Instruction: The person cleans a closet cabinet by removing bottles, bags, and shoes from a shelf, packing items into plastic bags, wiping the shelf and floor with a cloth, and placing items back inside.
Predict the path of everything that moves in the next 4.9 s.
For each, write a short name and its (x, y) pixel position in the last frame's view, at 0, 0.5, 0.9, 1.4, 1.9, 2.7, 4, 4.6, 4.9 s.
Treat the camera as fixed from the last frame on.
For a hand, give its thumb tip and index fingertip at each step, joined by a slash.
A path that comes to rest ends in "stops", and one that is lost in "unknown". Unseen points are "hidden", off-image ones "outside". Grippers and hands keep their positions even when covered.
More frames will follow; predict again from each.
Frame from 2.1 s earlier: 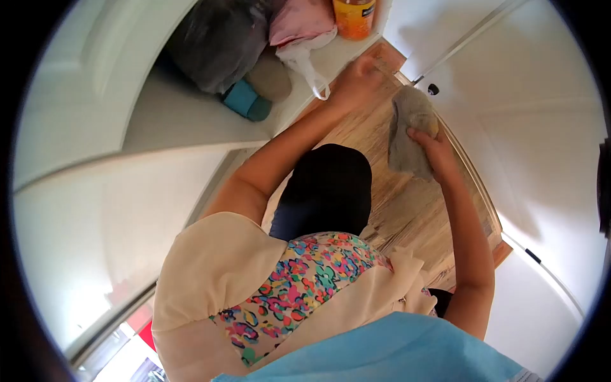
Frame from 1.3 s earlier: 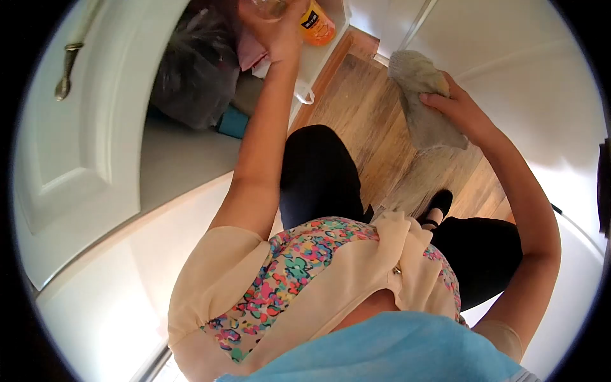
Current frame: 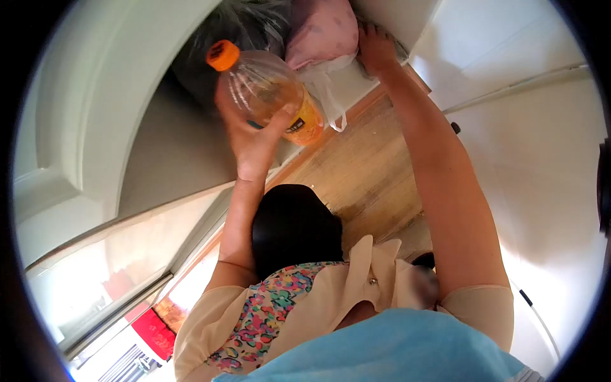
gray cleaning cloth: (382, 46) (342, 102) (376, 83) (374, 114) (396, 60) (394, 66) (370, 195) stops
orange juice bottle: (270, 95) (282, 99) (290, 99) (297, 97) (292, 90) (293, 92) (401, 60) (390, 32) (390, 32)
left hand: (292, 107)/(233, 72) (298, 105)/(241, 75) (308, 102)/(250, 68) (313, 99)/(255, 66) (311, 100)/(251, 65) (313, 100)/(256, 64) (362, 120)/(327, 61) (336, 95)/(319, 86) (341, 107)/(342, 107)
right hand: (364, 46)/(360, 28) (345, 113)/(344, 91) (386, 75)/(388, 52) (386, 111)/(395, 92) (379, 69)/(387, 38) (398, 81)/(388, 60) (378, 93)/(415, 60) (373, 57)/(402, 46) (332, 96)/(341, 92)

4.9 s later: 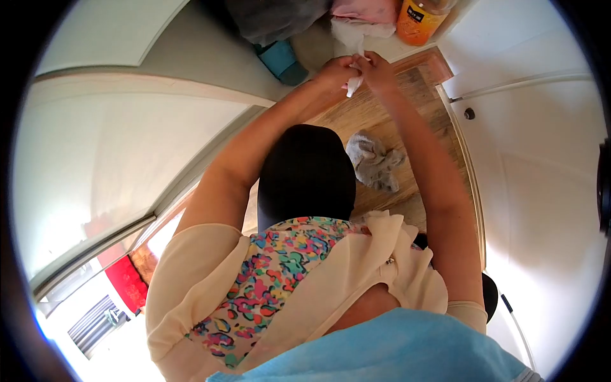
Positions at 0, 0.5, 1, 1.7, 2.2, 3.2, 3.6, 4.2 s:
gray plastic bag of dark items: (277, 17) (277, 17) outside (312, 0) (411, 123) (450, 178) (432, 175) (473, 236)
white plastic bag with red lettering: (353, 40) (375, 46) stops
left hand: (364, 69)/(364, 70) (319, 27)/(319, 28) (310, 7)/outside outside (424, 114)/(415, 118) (389, 185)/(415, 169) (390, 153)/(396, 140) (300, 51)/(295, 58)
right hand: (358, 57)/(366, 57) (393, 75)/(395, 67) (400, 79)/(403, 60) (438, 95)/(423, 78) (445, 103)/(402, 96) (488, 162)/(488, 155) (458, 191)/(463, 182) (480, 202)/(484, 193)

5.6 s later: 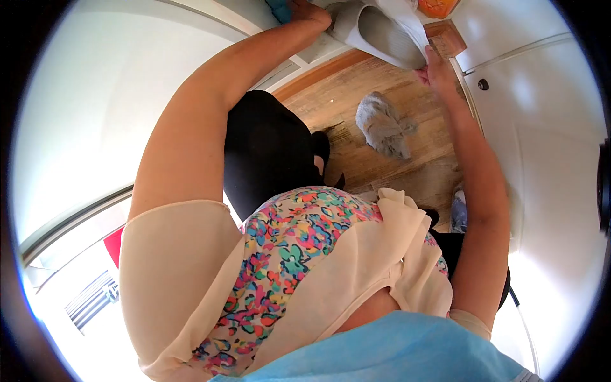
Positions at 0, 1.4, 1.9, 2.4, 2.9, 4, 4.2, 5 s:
beige slipper: (379, 34) (458, 102) (425, 159) (436, 170) (442, 176) (442, 166) stops
teal slipper: (280, 10) (418, 86) (471, 120) (474, 159) (474, 174) (468, 143) stops
clear plastic bag with orange items: hidden outside outside outside hidden outside outside (346, 48)
left hand: outside (385, 83)/(387, 78) (424, 128)/(430, 123) unknown
right hand: (418, 54)/(420, 60) (475, 85)/(479, 81) (473, 92)/(470, 99) unknown

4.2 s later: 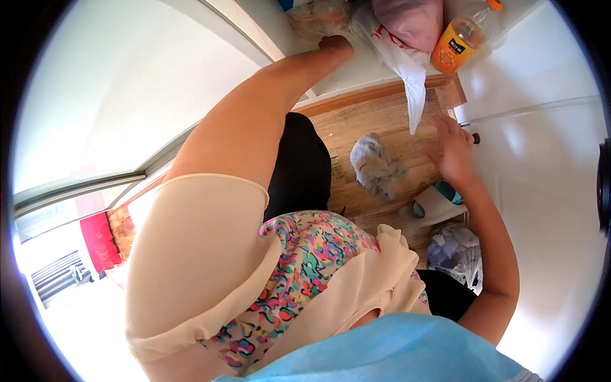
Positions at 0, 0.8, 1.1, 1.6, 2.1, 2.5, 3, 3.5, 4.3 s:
clear plastic bag with orange items: (320, 19) (368, 87) (390, 101) (406, 111) (460, 182) (470, 221) (484, 219) stops
pink bag with dark contents: (409, 21) (409, 21) (409, 21) (409, 21) (409, 21) (406, 8) (404, 29) (413, 102) (427, 128)
left hand: (341, 47)/(335, 45) (403, 106)/(406, 104) (374, 61)/(370, 73) (391, 72)/(393, 85) (404, 78)/(400, 85) (407, 10)/(392, 21) (383, 37)/(383, 42) (382, 100)/(372, 86) (419, 105)/(430, 102)
right hand: (429, 148)/(434, 118) (403, 109)/(392, 115) (402, 104)/(396, 105) (431, 120)/(422, 115) (482, 173)/(474, 164) (483, 215)/(495, 203) (467, 145)/(470, 127) (414, 119)/(426, 108) (459, 110)/(471, 86)

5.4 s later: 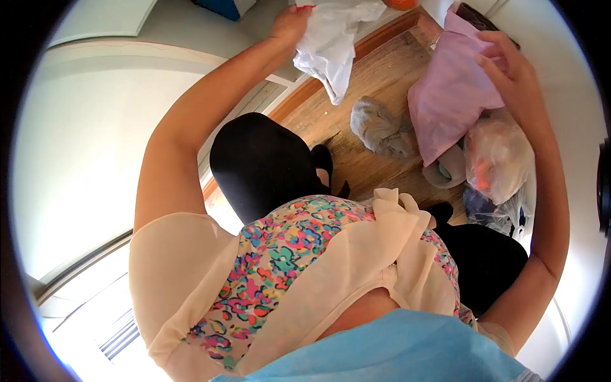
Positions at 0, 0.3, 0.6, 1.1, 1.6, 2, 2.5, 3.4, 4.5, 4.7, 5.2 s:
white plastic bag with red lettering: (332, 38) (353, 55) (392, 70) (419, 72) (431, 87) (442, 95) (424, 108) (416, 91) (507, 122) (500, 136) (517, 127)
left hand: (308, 12)/(308, 11) (334, 8)/(343, 16) (382, 12)/(396, 22) (409, 65)/(409, 42) (377, 51)/(378, 46) (350, 29)/(360, 24) (278, 10)/(301, 11) (296, 66)/(306, 51) (370, 36)/(376, 35) (375, 33)/(378, 33) outside
right hand: (482, 58)/(480, 37) (400, 74)/(410, 37) (403, 71)/(401, 39) (465, 47)/(454, 41) (481, 26)/(447, 22) (515, 71)/(503, 67) (502, 84)/(484, 72) (511, 73)/(497, 65) (521, 88)/(518, 75) (510, 105)/(509, 96) (388, 143)/(372, 117)

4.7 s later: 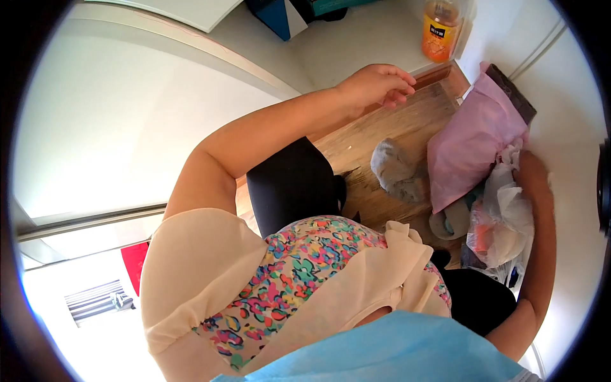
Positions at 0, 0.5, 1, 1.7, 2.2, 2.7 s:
gray cleaning cloth: (398, 171) (398, 171) (381, 146) (378, 28) (378, 28) (395, 8)
white plastic bag with red lettering: (506, 196) (522, 189) stops
left hand: (407, 84)/(411, 84) (319, 4)/outside (312, 8)/(322, 1) (351, 44)/(344, 28) (395, 42)/(382, 15) (412, 5)/outside
right hand: (522, 167)/(523, 159) (402, 185)/(393, 159) (389, 150)/(391, 128) (466, 98)/(465, 71) (575, 165)/(583, 149) (578, 191)/(582, 174)

